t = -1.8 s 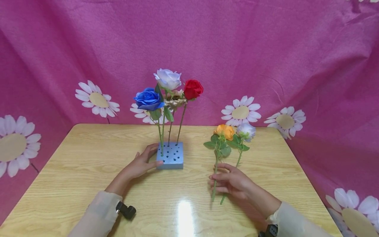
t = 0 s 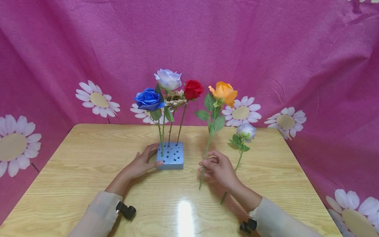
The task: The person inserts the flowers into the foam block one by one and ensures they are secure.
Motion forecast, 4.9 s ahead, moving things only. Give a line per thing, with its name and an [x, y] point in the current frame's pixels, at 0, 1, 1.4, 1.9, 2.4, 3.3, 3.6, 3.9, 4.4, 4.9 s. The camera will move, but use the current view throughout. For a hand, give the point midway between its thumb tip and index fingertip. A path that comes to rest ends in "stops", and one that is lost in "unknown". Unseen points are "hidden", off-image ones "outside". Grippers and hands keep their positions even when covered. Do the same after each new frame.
orange rose: [213, 122] [205, 111] [198, 106] [189, 105] [181, 104] [176, 107] [175, 108] [175, 109] [175, 113] [174, 115]
right hand: [205, 158] [193, 148] [188, 145] [179, 141] [173, 140] [170, 141] [170, 142] [169, 143] [169, 146] [168, 147]

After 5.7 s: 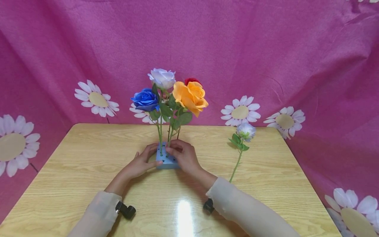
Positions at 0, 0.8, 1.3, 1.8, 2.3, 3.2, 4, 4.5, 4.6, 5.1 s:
right hand: [170, 146] [178, 147] [190, 149] [202, 151] [216, 157] [236, 164] [237, 168] [234, 169] stops

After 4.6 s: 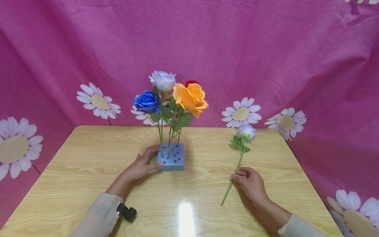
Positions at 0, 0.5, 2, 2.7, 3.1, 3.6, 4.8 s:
pale lavender rose: [241, 157] [241, 157] [239, 153] [234, 149] [233, 143] [229, 133] [210, 118]
right hand: [235, 170] [235, 171] [233, 165] [225, 167] [221, 169] [215, 168] [199, 154]

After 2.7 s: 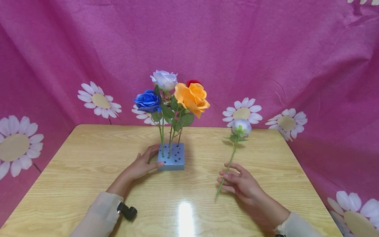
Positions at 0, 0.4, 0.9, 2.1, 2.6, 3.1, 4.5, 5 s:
pale lavender rose: [235, 149] [233, 143] [229, 133] [211, 118] [205, 109] [199, 105] [196, 107] [194, 108]
right hand: [225, 167] [222, 169] [216, 168] [199, 153] [193, 147] [189, 141] [187, 141] [185, 143]

